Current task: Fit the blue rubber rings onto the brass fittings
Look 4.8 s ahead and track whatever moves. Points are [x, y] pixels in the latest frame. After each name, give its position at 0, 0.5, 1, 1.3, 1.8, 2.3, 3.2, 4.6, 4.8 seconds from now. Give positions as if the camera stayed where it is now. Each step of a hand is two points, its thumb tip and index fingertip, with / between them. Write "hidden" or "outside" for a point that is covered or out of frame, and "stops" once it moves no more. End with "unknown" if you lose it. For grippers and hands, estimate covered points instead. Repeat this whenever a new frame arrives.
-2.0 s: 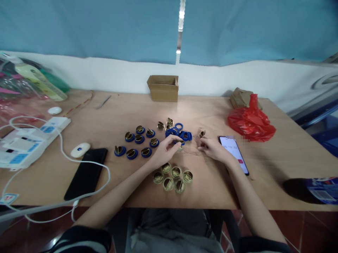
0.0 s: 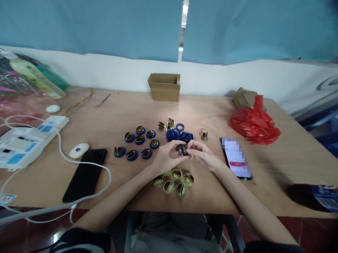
left hand: [189, 157]/[186, 144] [189, 158]/[188, 143] [187, 157]/[187, 146] [180, 154]/[188, 142] [178, 152]/[185, 150] [179, 151]/[184, 146] [182, 152]/[186, 144] stops
right hand: [186, 151]/[189, 150] [187, 151]/[190, 150] [184, 153]/[190, 153] [183, 156]/[188, 158] [185, 156]/[188, 163] [182, 155]/[183, 157] [185, 150]/[187, 152] stops

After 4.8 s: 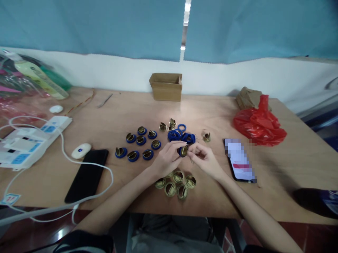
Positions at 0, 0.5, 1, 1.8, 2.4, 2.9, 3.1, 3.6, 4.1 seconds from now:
left hand: [184, 155]/[187, 145] [183, 154]/[187, 146] [184, 155]/[187, 146] [188, 159]/[190, 151] [181, 153]/[189, 143] stops

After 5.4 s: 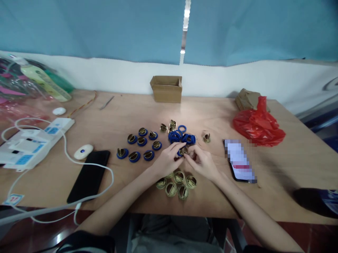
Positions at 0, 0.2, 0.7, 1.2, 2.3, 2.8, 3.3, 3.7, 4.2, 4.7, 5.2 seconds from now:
left hand: [181, 155]/[187, 144] [181, 155]/[188, 144] [185, 156]/[186, 143] [188, 156]/[182, 141] [185, 153]/[181, 140] [186, 155]/[182, 141] [186, 155]/[183, 141] [185, 151]/[188, 146] [183, 149]/[187, 150] [183, 150]/[186, 151] [182, 151]/[184, 140]
right hand: [186, 155]/[188, 157] [186, 155]/[189, 157] [189, 151]/[191, 152] [192, 147]/[192, 149] [206, 140]/[204, 137] [199, 139]/[198, 139] [203, 134]/[203, 136] [193, 142]/[194, 145] [190, 146]/[189, 149] [188, 149]/[187, 151] [192, 140]/[195, 146]

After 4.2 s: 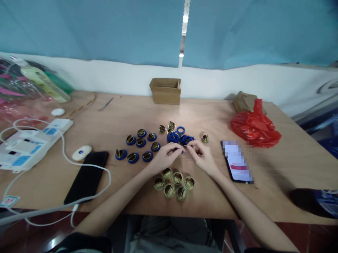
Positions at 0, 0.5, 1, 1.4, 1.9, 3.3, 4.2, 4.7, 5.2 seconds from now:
left hand: [181, 150]/[185, 151] [182, 151]/[184, 152] [181, 152]/[182, 141] [184, 155]/[184, 143] [184, 154]/[183, 141] [183, 154]/[184, 142] [181, 153]/[184, 142] [179, 151]/[181, 139] [181, 152]/[180, 140]
right hand: [188, 147]/[187, 150] [186, 150]/[185, 152] [190, 141]/[193, 147] [190, 142]/[192, 148] stops

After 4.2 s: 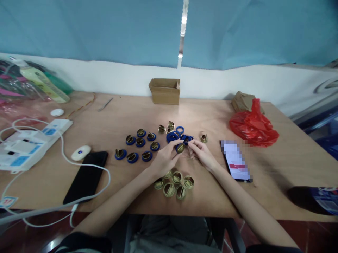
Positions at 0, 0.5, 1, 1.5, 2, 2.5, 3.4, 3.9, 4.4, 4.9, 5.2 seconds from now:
brass fitting with blue ring: [180, 148] [178, 145] [179, 146] [170, 138] [156, 134] [160, 140] [157, 140] stops
brass fitting: [162, 129] [162, 129] [162, 129] [162, 129] [162, 129] [162, 129] [162, 129] [182, 144] [184, 150] stops
left hand: [180, 152]/[183, 141] [178, 150]/[180, 139] [180, 151]/[179, 139] [174, 143]/[169, 131] [160, 134]/[160, 127] [161, 142]/[164, 141] [162, 127]/[163, 126] [179, 144]/[183, 138] [183, 151]/[185, 146] [183, 151]/[185, 146] [181, 149]/[185, 147]
right hand: [187, 142]/[190, 149] [186, 143]/[189, 150] [188, 142]/[190, 148] [187, 142]/[190, 149] [187, 142]/[191, 149] [188, 142]/[190, 149] [188, 142]/[190, 149] [194, 144]/[194, 148] [189, 146]/[188, 148] [186, 150]/[187, 151] [183, 151]/[188, 154]

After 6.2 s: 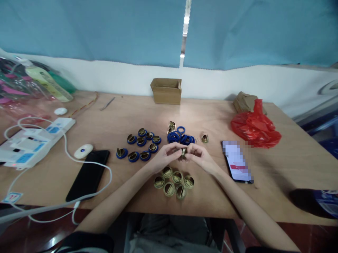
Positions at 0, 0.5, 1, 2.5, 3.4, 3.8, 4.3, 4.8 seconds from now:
brass fitting: [183, 153] [182, 152] [182, 151] [174, 143] [177, 146] [182, 146] stops
left hand: [184, 152]/[188, 148] [183, 151]/[188, 147] [182, 150]/[187, 146] [181, 149]/[180, 140] [183, 152]/[181, 142] [182, 152]/[182, 142] stops
right hand: [185, 155]/[190, 156] [185, 153]/[189, 156] [184, 152]/[187, 154] [197, 139]/[198, 139] [183, 153]/[184, 141] stops

